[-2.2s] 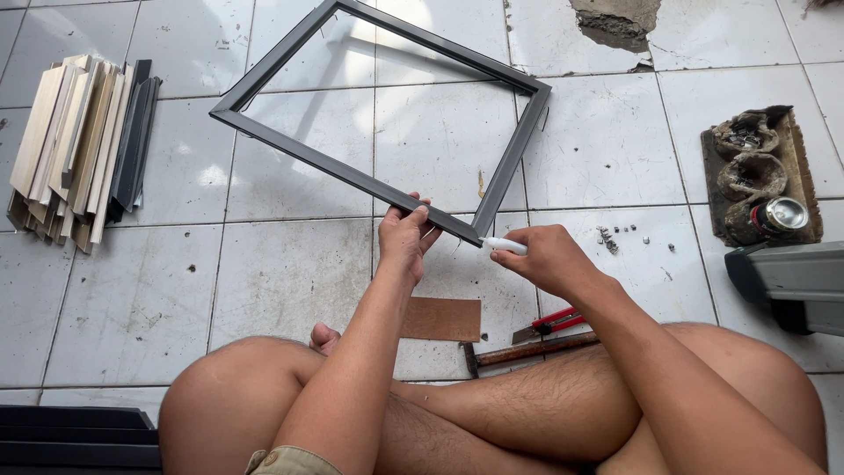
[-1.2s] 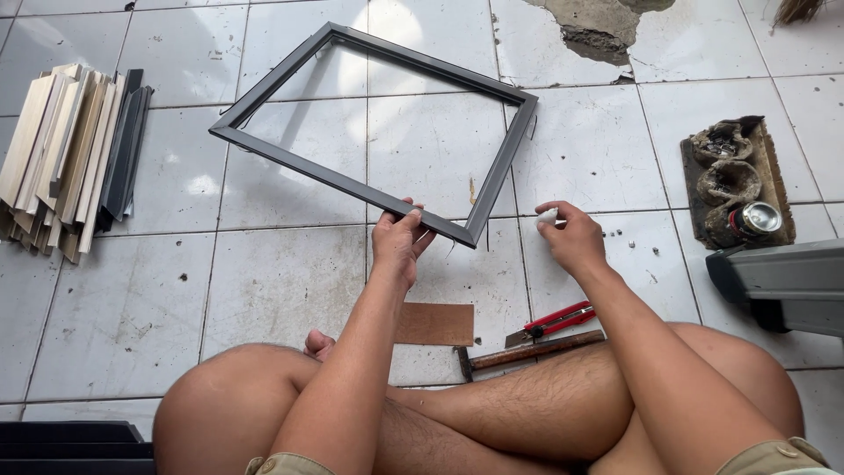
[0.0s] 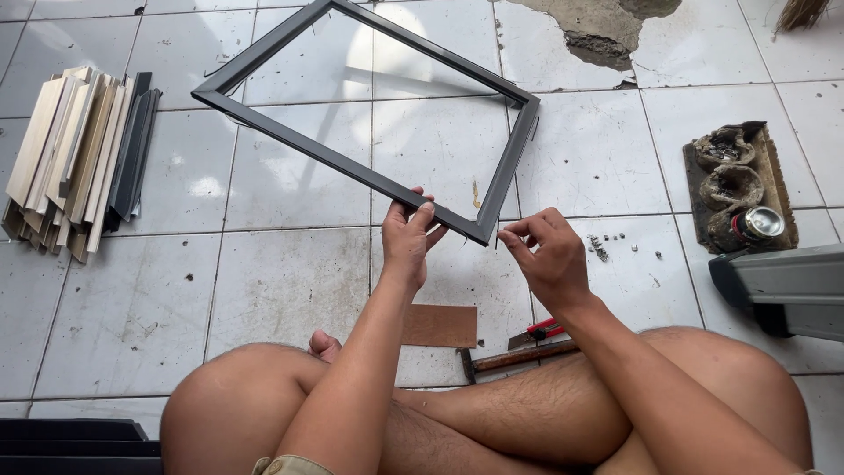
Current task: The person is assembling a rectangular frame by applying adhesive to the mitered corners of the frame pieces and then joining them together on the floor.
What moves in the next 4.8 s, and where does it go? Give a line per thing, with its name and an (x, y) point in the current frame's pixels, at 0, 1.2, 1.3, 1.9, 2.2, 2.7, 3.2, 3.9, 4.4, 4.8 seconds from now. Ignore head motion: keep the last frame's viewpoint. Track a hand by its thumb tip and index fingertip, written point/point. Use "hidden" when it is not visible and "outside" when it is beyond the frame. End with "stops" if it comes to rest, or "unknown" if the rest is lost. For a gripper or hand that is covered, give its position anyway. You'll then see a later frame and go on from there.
dark gray rectangular picture frame: (374, 116) (483, 115) (474, 118) (474, 123) (502, 146) (544, 143) (445, 173) (478, 168) (502, 127) (405, 139)
left hand: (430, 207)/(420, 191) (462, 205)/(452, 207) (461, 209)/(451, 213) (434, 197)/(433, 208) (402, 186)/(416, 209) (468, 196)/(487, 183) (292, 203)/(333, 202) (326, 175)/(357, 177) (487, 215)/(479, 197) (318, 181)/(328, 172)
right hand: (500, 231)/(508, 234) (522, 204)/(499, 202) (519, 205)/(497, 205) (501, 208)/(481, 210) (562, 182)/(537, 183) (538, 187)/(507, 186) (493, 256)/(479, 254) (619, 183)/(590, 184) (515, 212)/(504, 207) (502, 262)/(482, 247)

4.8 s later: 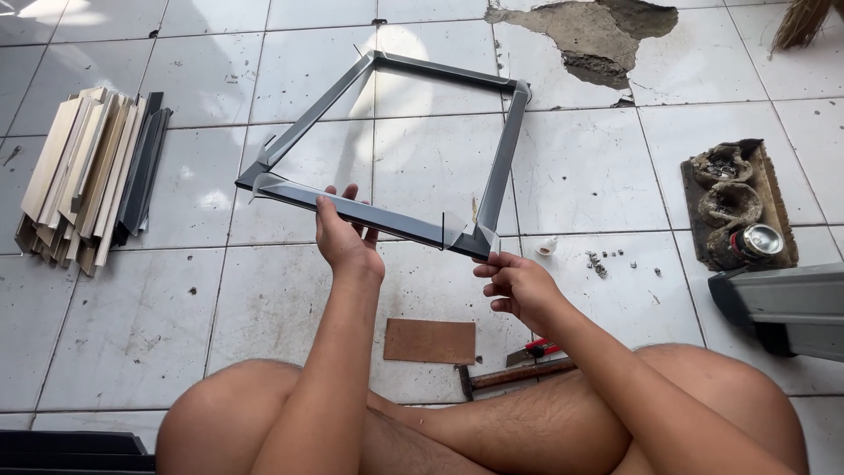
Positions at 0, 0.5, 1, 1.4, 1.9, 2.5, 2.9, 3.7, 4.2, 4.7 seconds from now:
dark gray rectangular picture frame: (402, 156) (452, 155) (472, 133) (542, 138) (553, 192) (563, 205) (562, 206) (581, 215) (566, 212) (560, 217)
small white glue bottle: (545, 247) (545, 247) (545, 247) (545, 247) (545, 247) (545, 247) (545, 247) (550, 242) (507, 257) (506, 254)
left hand: (316, 196)/(326, 187) (410, 202)/(413, 205) (441, 210)/(442, 216) (451, 222)/(404, 180) (453, 219)/(422, 167) (464, 242)/(442, 193) (467, 241)/(441, 191) (472, 243)/(442, 197) (469, 242)/(437, 195) (468, 239)/(436, 191)
right hand: (498, 276)/(479, 261) (520, 224)/(503, 225) (520, 220)/(506, 222) (493, 248)/(495, 235) (477, 273)/(472, 262) (526, 243)/(530, 209) (537, 254)/(556, 219) (549, 248)/(558, 231) (505, 265)/(504, 255) (509, 259)/(502, 244)

